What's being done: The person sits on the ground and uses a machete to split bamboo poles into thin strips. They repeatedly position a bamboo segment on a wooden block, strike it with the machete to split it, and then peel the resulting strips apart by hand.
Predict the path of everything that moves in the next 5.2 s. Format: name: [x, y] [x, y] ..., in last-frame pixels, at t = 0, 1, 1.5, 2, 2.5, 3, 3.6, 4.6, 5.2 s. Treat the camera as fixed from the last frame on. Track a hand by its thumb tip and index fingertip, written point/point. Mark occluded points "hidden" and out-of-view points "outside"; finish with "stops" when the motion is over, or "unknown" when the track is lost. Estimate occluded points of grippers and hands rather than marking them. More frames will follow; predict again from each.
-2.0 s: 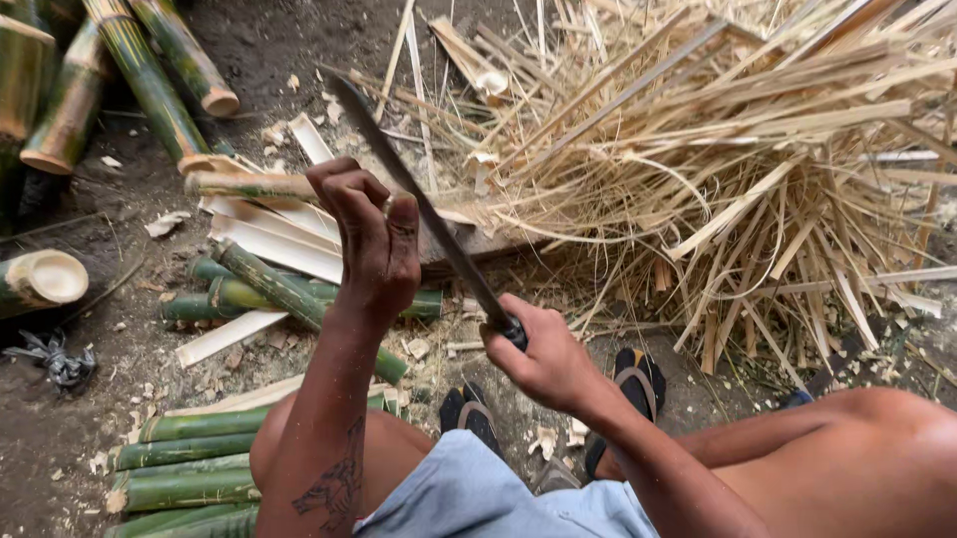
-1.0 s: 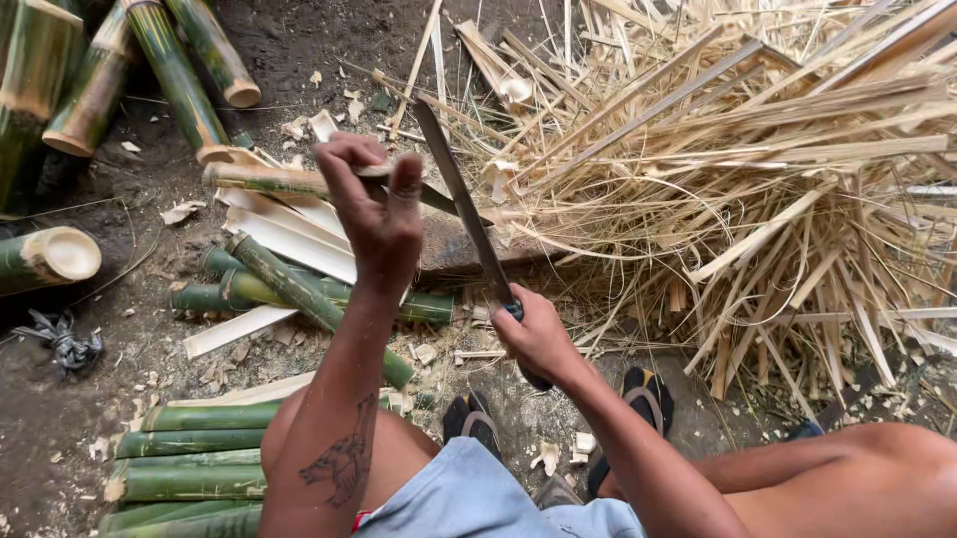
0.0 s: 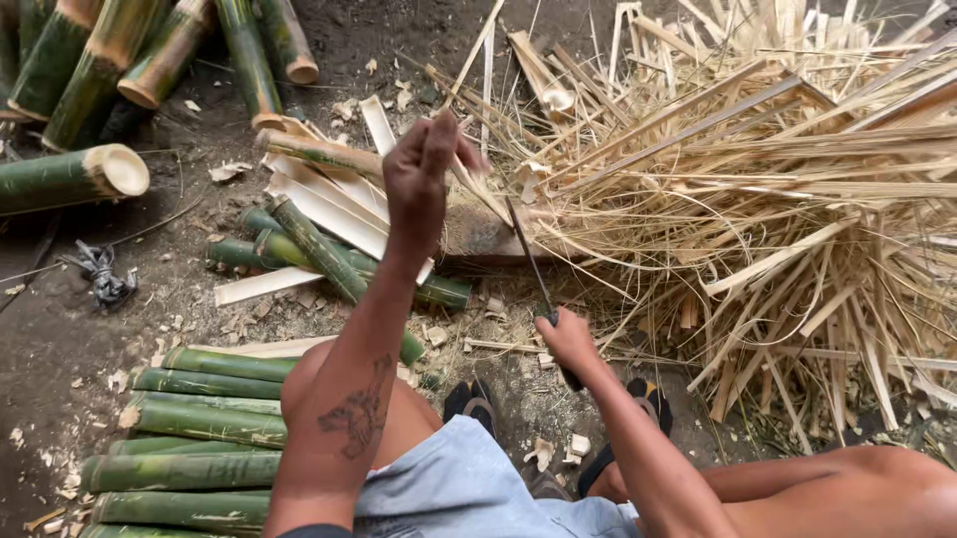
machete: [535, 276] [557, 291] [561, 261] [517, 247] [517, 241] [493, 237] [510, 250] [525, 245] [549, 278]
green bamboo slat: [467, 179] [482, 271] [439, 115] [420, 128] [394, 144] [368, 177] [428, 190] [466, 195] [489, 166]
left hand: [446, 117]/[464, 151] [517, 216]/[510, 237] [482, 107]/[502, 118] [381, 56]/[411, 49] [382, 99]/[399, 80] [341, 130]/[371, 155] [363, 127]/[395, 145] [383, 132]/[414, 159] [469, 126]/[442, 116]
right hand: [542, 314]/[551, 325] [559, 337]/[564, 336] [552, 312]/[559, 313] [522, 288]/[526, 303] [524, 294]/[529, 310] [515, 305]/[523, 313] [515, 308]/[523, 321] [548, 302]/[553, 314] [559, 314]/[558, 332]

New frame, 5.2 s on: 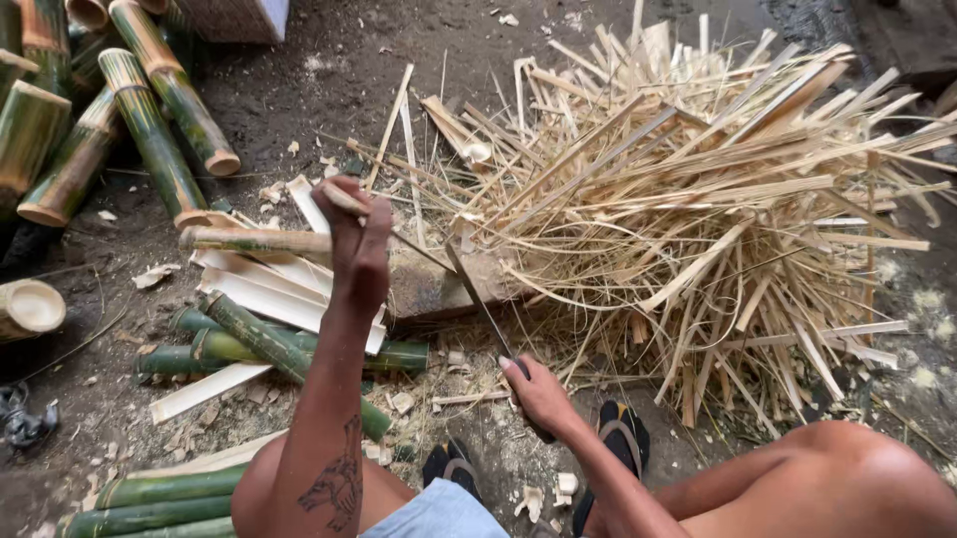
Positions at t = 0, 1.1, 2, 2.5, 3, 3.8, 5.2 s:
machete: [489, 321] [462, 279] [244, 322] outside [231, 409] [321, 230] [489, 233]
green bamboo slat: [395, 235] [375, 209] outside outside outside stops
green bamboo slat: [284, 356] [284, 356] [284, 356] [284, 356] [284, 356] [78, 260] [477, 279]
left hand: [380, 196]/[353, 190] [349, 162]/[310, 157] outside outside [368, 393]/[370, 381] [37, 260]/outside [500, 286]/[479, 261]
right hand: [504, 355]/[507, 372] [485, 335]/[491, 352] [299, 389]/[298, 397] outside [310, 453]/[331, 414] [327, 336]/[345, 310] [528, 367]/[523, 324]

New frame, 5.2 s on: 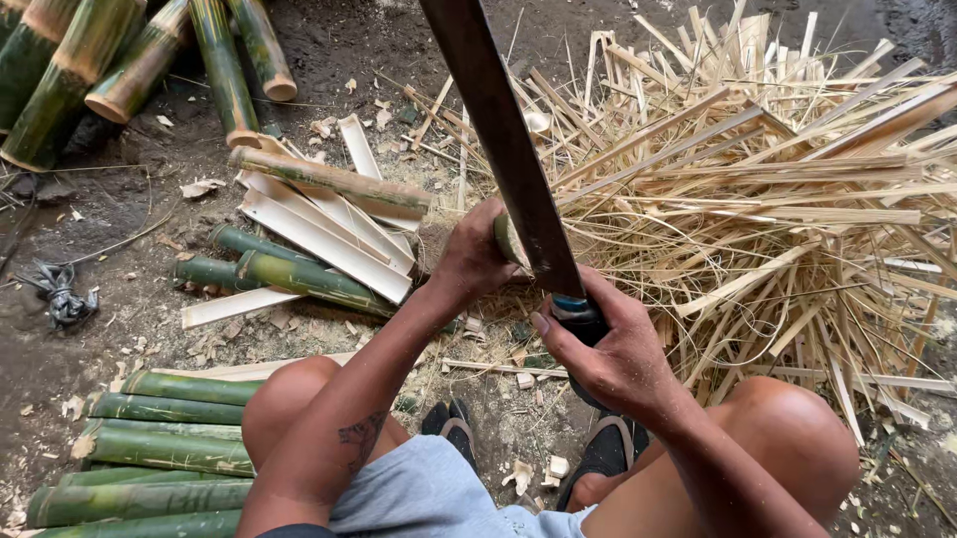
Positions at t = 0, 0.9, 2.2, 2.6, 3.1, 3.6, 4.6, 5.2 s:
machete: [523, 187] [506, 169] [500, 189] [484, 218] [488, 232] [476, 182] [488, 229] [532, 182]
green bamboo slat: [505, 239] [507, 223] [472, 234] [470, 218] [484, 217] [484, 164] [443, 131] [451, 148]
left hand: [527, 251]/[510, 221] [540, 235]/[526, 217] [414, 56]/[404, 41] [465, 80]/[447, 134] [446, 114]/[453, 116] [513, 160]/[499, 115] [420, 112]/[436, 111] [431, 99]/[448, 105]
right hand: [539, 323]/[542, 282] [544, 313]/[575, 289] [551, 310]/[568, 289] [511, 291]/[522, 267] [509, 289]/[517, 287] [487, 290]/[501, 279] [482, 276]/[489, 278] [507, 258]/[513, 265]

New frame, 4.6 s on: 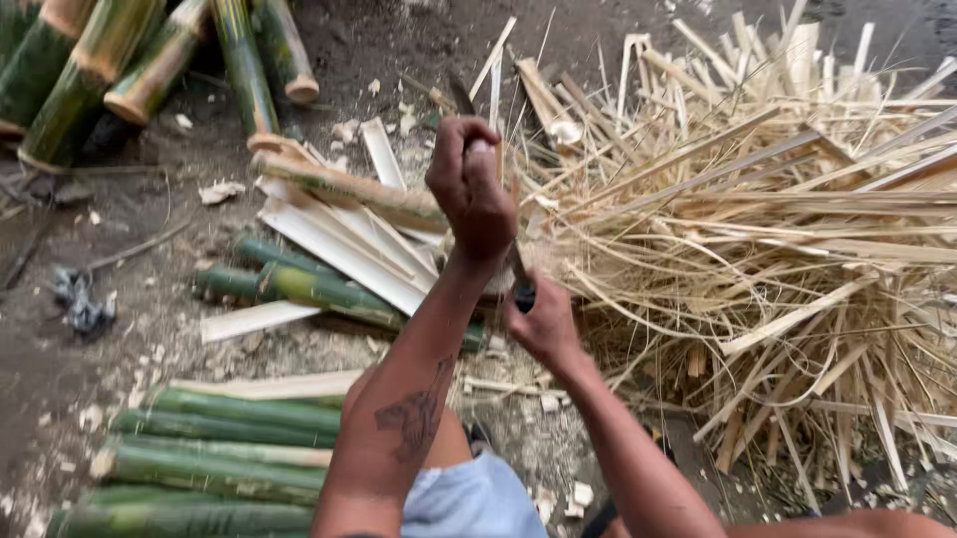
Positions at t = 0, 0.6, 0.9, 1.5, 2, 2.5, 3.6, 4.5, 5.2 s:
machete: [516, 257] [565, 213] [537, 243] [593, 295] [509, 250] [537, 268] [553, 288] [513, 278] [548, 276]
green bamboo slat: [496, 172] [501, 189] [508, 209] [502, 202] [519, 247] [495, 243] [490, 240] [504, 246] [546, 230]
left hand: [472, 151]/[489, 151] [484, 137]/[501, 144] [475, 133]/[495, 139] [456, 139]/[459, 113] [491, 213]/[480, 230] [452, 205]/[450, 233] [457, 208]/[452, 224] [456, 209]/[440, 232] [539, 205]/[516, 204]
right hand: [509, 306]/[515, 307] [537, 290]/[543, 297] [535, 313]/[540, 312] [580, 346]/[591, 347] [535, 354]/[542, 361] [542, 324]/[549, 321] [568, 344]/[570, 351] [562, 347]/[564, 343] [566, 362]/[569, 367]

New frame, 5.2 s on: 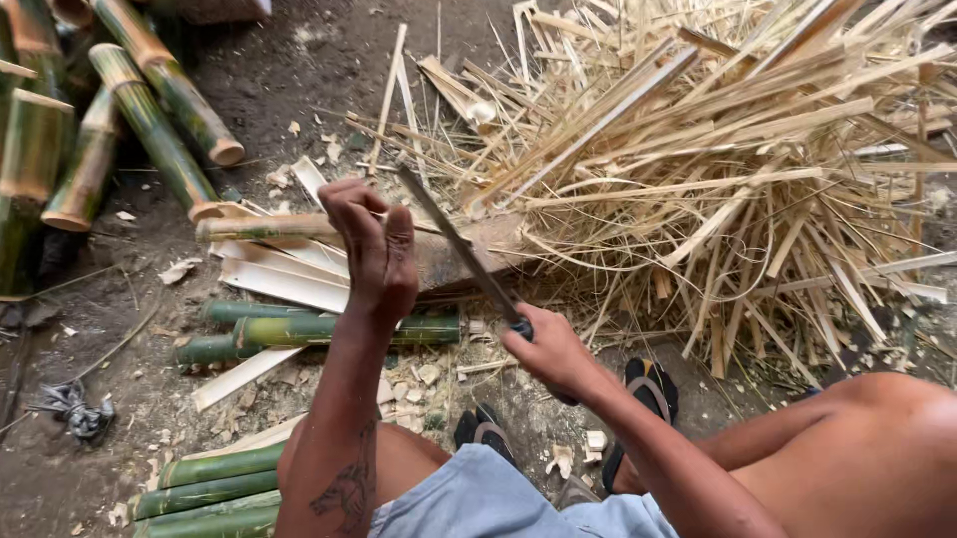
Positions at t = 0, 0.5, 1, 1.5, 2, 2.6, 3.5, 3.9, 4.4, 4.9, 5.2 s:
machete: [471, 262] [449, 251] [495, 299] [434, 271] [450, 265] [519, 320] [461, 295] [481, 282] [441, 269] [448, 270] [496, 270]
green bamboo slat: [422, 227] [392, 225] [370, 252] [305, 255] [300, 250] [394, 335] [380, 249] [344, 227] [344, 231] [347, 228] [367, 220]
left hand: [403, 206]/[382, 212] [360, 199]/[345, 213] [349, 180]/[339, 195] [338, 193]/[322, 209] [298, 181]/[289, 203] [414, 246]/[445, 273] [325, 196]/[351, 226] [288, 202]/[320, 229] [266, 211]/[292, 234] [255, 206]/[313, 207] [268, 198]/[324, 216]
right hand: [513, 340]/[520, 342] [494, 325]/[497, 331] [512, 334]/[525, 339] [466, 343]/[471, 346] [482, 338]/[486, 340] [529, 347]/[540, 356] [479, 345]/[493, 355] [495, 321]/[501, 329] [473, 330]/[479, 337] [486, 333]/[492, 337] [503, 309]/[509, 320]

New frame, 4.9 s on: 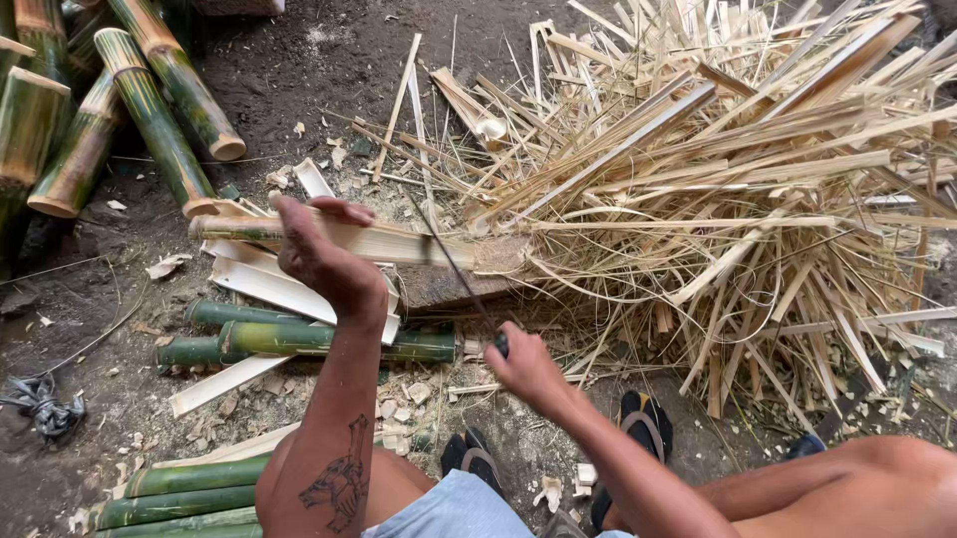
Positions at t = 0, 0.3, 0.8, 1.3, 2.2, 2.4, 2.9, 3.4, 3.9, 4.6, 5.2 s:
machete: [461, 281] [508, 284] [510, 280] [511, 293] [501, 295] [510, 295] [376, 285] [310, 334] [249, 380] [242, 306] [435, 221]
green bamboo slat: [386, 244] [409, 237] [416, 246] [409, 256] [401, 221] [383, 223] outside outside outside stops
green bamboo slat with yellow patch: [321, 341] [321, 341] [321, 341] [321, 341] [321, 341] [321, 341] [321, 341] [321, 341] [321, 341] [239, 407] [232, 378]
left hand: [279, 206]/[338, 212] [294, 199]/[349, 222] [325, 201]/[368, 223] [313, 192]/[353, 202] [386, 163]/[354, 156] [382, 186]/[351, 186] [42, 301]/[1, 304] outside [347, 381]/[347, 370] [359, 347]/[355, 339] [264, 243]/[223, 230]
right hand: [495, 348]/[500, 352] [513, 325]/[518, 336] [519, 320]/[526, 331] [524, 323]/[532, 335] [501, 328]/[504, 337] [523, 334]/[534, 347] [430, 363]/[442, 363] outside [316, 423]/[345, 397] [283, 393]/[305, 383] [441, 329]/[452, 308]

